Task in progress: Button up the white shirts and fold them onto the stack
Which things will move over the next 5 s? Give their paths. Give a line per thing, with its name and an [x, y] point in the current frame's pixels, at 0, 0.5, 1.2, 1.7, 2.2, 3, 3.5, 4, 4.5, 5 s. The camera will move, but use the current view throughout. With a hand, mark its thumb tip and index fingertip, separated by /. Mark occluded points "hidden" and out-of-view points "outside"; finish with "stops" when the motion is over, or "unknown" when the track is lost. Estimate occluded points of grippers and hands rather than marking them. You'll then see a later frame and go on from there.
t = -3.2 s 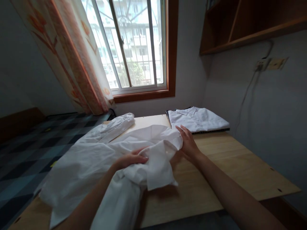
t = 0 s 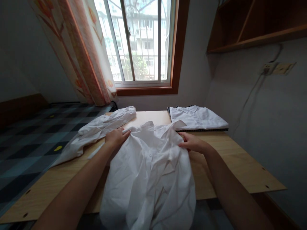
white button-up shirt: [150, 174] [157, 168] [154, 170] [153, 171] [154, 170] [154, 171] [155, 173] stops
left hand: [130, 132]/[123, 131] [117, 132]/[111, 130] [168, 131]/[165, 127] [148, 137]/[153, 134] [157, 143]/[160, 137] [159, 144]/[159, 138] [156, 142]/[158, 137] [160, 149]/[160, 138] [164, 157]/[165, 147] [116, 140]/[112, 137]
right hand: [178, 146]/[174, 136] [191, 115]/[186, 115] [198, 138]/[205, 148] [192, 146]/[191, 149] [203, 144]/[200, 139] [201, 143]/[198, 141] [198, 150]/[194, 148] [208, 160]/[208, 165] [159, 134]/[158, 132] [156, 137]/[156, 137]

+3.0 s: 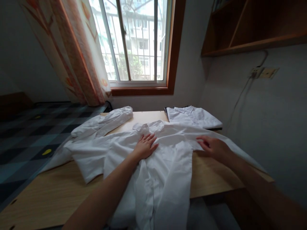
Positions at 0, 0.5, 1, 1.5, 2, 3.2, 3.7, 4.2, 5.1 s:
left hand: [158, 144]/[157, 138] [154, 142]/[156, 138] [158, 149]/[158, 138] [163, 157]/[164, 147] [113, 141]/[108, 139] [107, 142]/[105, 144] unknown
right hand: [199, 142]/[195, 140] [196, 149]/[192, 147] [206, 158]/[206, 163] [157, 135]/[156, 133] [154, 137]/[154, 138] [158, 135]/[159, 136] [160, 133]/[160, 135] [159, 134]/[159, 135] [159, 137]/[157, 138]

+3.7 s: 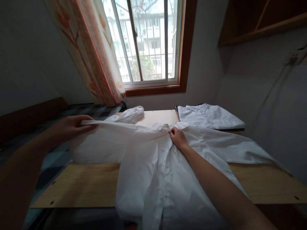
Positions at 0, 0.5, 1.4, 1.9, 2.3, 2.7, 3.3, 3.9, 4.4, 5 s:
right hand: [170, 132]/[170, 134] [169, 133]/[169, 134] [169, 136]/[167, 136] [167, 142]/[167, 141] [166, 142]/[167, 141] [180, 129]/[177, 127] [182, 134]/[183, 134] [184, 132]/[184, 131] [197, 132]/[204, 136] [214, 142]/[220, 143]

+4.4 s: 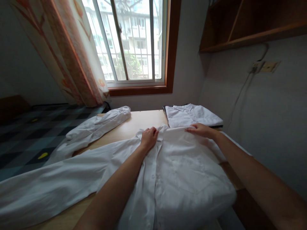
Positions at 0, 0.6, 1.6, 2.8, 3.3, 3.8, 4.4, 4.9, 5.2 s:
left hand: [157, 131]/[157, 133] [157, 134]/[157, 131] [163, 139]/[166, 131] [156, 143]/[161, 140] [152, 139]/[157, 139] [154, 141]/[160, 140] [161, 148]/[163, 140] [159, 152]/[163, 142] [159, 153]/[158, 146]
right hand: [184, 131]/[191, 135] [199, 140]/[204, 141] [169, 144]/[168, 135] [164, 165]/[157, 154] [168, 155]/[166, 158] [172, 148]/[167, 147] [167, 140]/[164, 136] [163, 139]/[165, 132] [163, 139]/[165, 132]

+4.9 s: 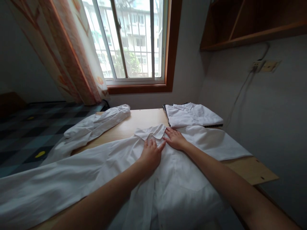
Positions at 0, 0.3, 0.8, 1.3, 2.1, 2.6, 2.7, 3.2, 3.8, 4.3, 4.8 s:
left hand: [160, 151]/[163, 141] [159, 152]/[158, 145] [164, 155]/[164, 146] [144, 138]/[146, 139] [144, 129]/[142, 131] [144, 128]/[146, 130] [142, 126]/[145, 124] [135, 135]/[129, 135] [128, 132]/[125, 133] [136, 139]/[136, 134] [143, 147]/[141, 137]
right hand: [163, 138]/[165, 130] [164, 137]/[165, 131] [163, 138]/[165, 131] [167, 136]/[166, 133] [168, 137]/[166, 134] [168, 137]/[166, 133] [168, 137]/[166, 134] [168, 136]/[166, 133] [168, 136]/[166, 134] [168, 137]/[166, 134] [147, 161]/[142, 154]

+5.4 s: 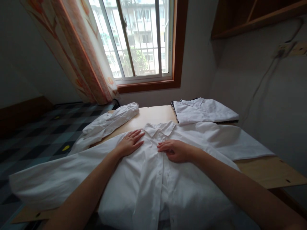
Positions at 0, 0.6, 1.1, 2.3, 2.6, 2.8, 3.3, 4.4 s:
left hand: [143, 141]/[145, 134] [143, 140]/[143, 133] [142, 140]/[143, 133] [159, 153]/[159, 141] [159, 143]/[160, 144] [159, 143]/[161, 143] [159, 147]/[163, 147] [162, 145]/[168, 139]
right hand: [169, 155]/[156, 153] [161, 163]/[159, 165] [162, 160]/[161, 164] [171, 139]/[170, 142] [170, 143]/[166, 143] [165, 146]/[164, 147] [168, 142]/[165, 144] [168, 152]/[162, 153]

